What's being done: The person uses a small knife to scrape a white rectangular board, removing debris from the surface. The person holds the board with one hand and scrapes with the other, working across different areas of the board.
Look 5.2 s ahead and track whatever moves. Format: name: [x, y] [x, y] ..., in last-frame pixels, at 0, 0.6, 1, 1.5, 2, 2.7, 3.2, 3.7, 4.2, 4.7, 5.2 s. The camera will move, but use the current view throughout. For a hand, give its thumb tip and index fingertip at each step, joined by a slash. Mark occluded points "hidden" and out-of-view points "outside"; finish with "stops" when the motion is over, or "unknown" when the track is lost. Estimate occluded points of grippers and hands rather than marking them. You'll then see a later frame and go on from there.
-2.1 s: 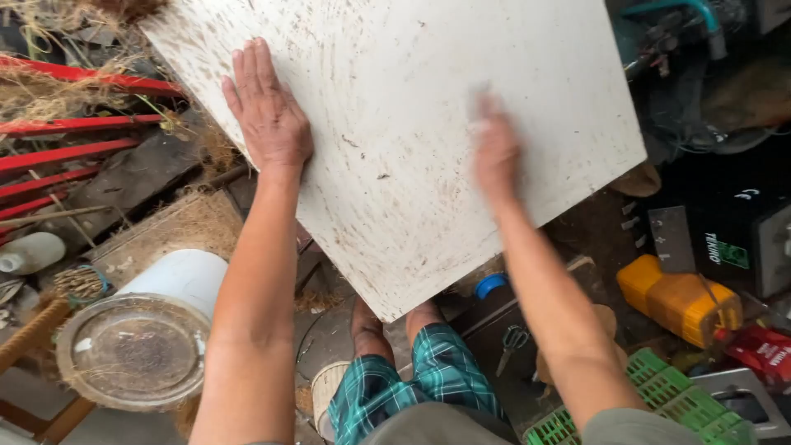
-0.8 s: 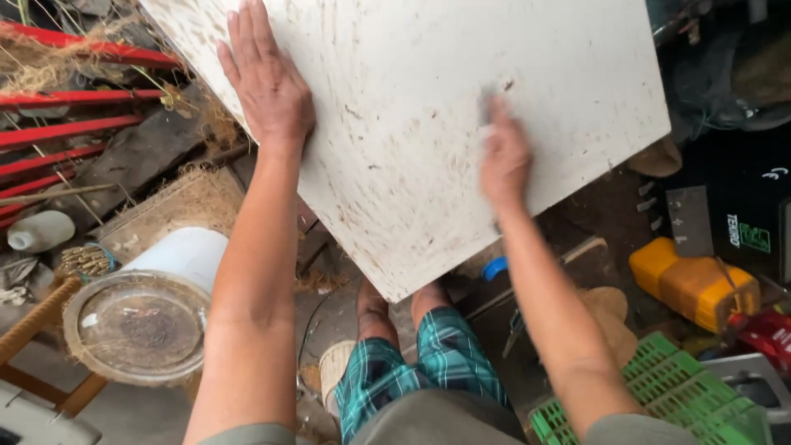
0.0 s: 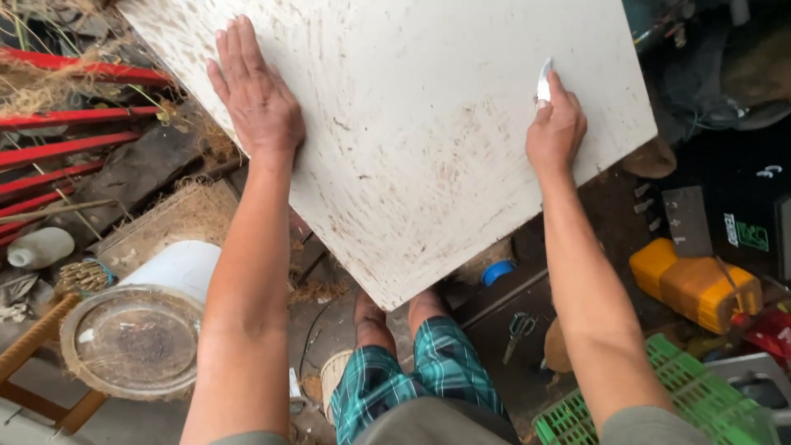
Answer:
small knife with black handle: [541, 117] [526, 126] [388, 236] [478, 206] [436, 252] [453, 238] [522, 123] [528, 124] [459, 165] [396, 198] [435, 87]
left hand: [264, 69]/[240, 23] [261, 73]/[237, 26] [276, 86]/[241, 25] [313, 77]/[260, 29] [401, 233]/[406, 229] [393, 252]/[392, 233] [330, 102]/[309, 60] [333, 99]/[301, 57] [329, 100]/[298, 59] [315, 101]/[291, 55] [306, 99]/[272, 60]
right hand: [550, 102]/[554, 72] [537, 111]/[543, 76] [381, 225]/[349, 216] [484, 190]/[496, 151] [437, 236]/[434, 204] [454, 228]/[446, 213] [532, 108]/[534, 74] [538, 111]/[543, 83] [457, 145]/[444, 125] [379, 179]/[351, 175] [431, 76]/[413, 44]

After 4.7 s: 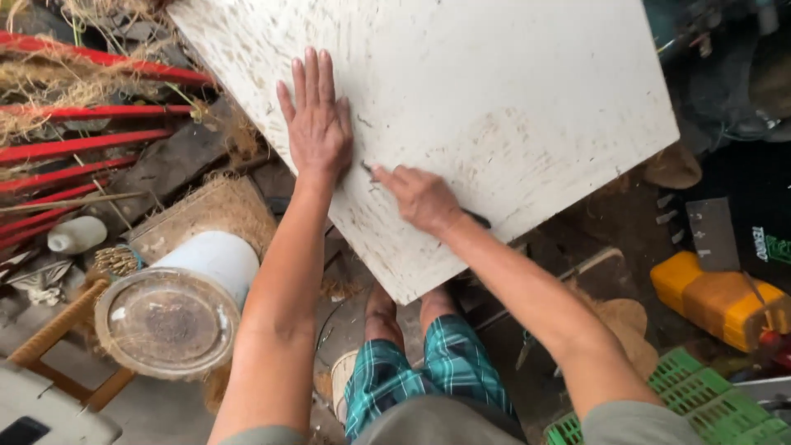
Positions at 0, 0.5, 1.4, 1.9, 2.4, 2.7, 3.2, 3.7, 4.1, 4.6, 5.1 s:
small knife with black handle: [415, 194] [456, 89] [554, 81] [442, 100] [416, 96] [565, 19] [455, 76] [401, 80] outside outside outside
left hand: [342, 98]/[323, 55] [334, 97]/[305, 59] [320, 91]/[300, 53] [315, 89]/[291, 53] [318, 89]/[294, 54] [320, 90]/[296, 56] [317, 88]/[291, 53] [317, 92]/[295, 56] [319, 90]/[299, 53] [315, 92]/[296, 54] [314, 87]/[295, 47]
right hand: [399, 175]/[373, 171] [454, 78]/[437, 47] [561, 51]/[573, 22] [429, 94]/[398, 72] [405, 89]/[376, 68] outside [448, 66]/[435, 50] [394, 71]/[363, 49] outside outside outside

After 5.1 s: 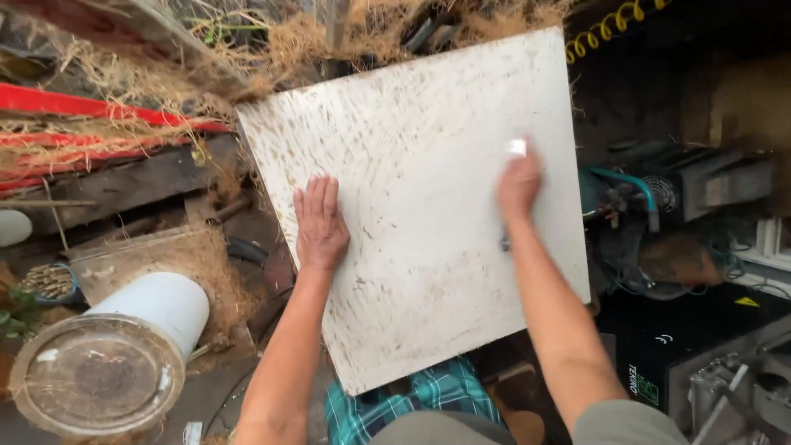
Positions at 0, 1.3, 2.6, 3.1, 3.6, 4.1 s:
small knife with black handle: [513, 183] [534, 165] [536, 146] [534, 146] [480, 173] [434, 191]
right hand: [519, 161]/[525, 142] [536, 144]/[549, 121] [541, 118]/[551, 97] [536, 122]/[547, 98] [478, 162]/[469, 148] [421, 185]/[402, 171]

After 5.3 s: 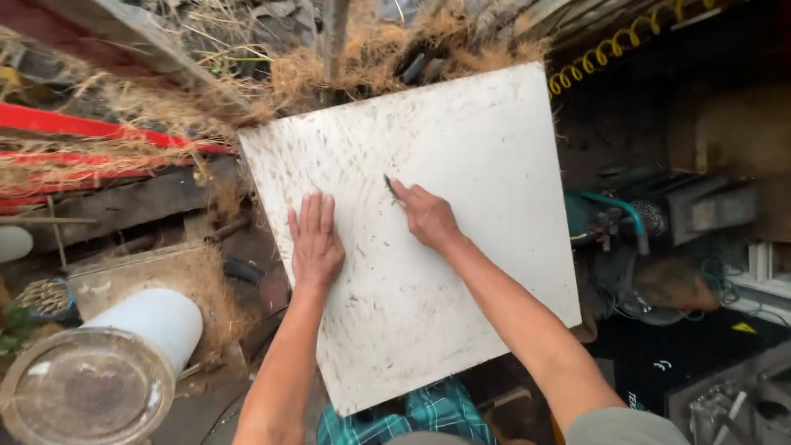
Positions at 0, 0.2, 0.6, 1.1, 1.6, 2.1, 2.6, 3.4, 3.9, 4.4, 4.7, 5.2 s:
small knife with black handle: [417, 213] [420, 246] [418, 277] [412, 272] stops
left hand: [330, 227]/[332, 196] [342, 225]/[330, 197] [358, 233]/[330, 196] stops
right hand: [407, 206]/[392, 185] [411, 226]/[405, 201] [416, 257]/[410, 231] [410, 255]/[403, 230] [403, 252]/[402, 230] stops

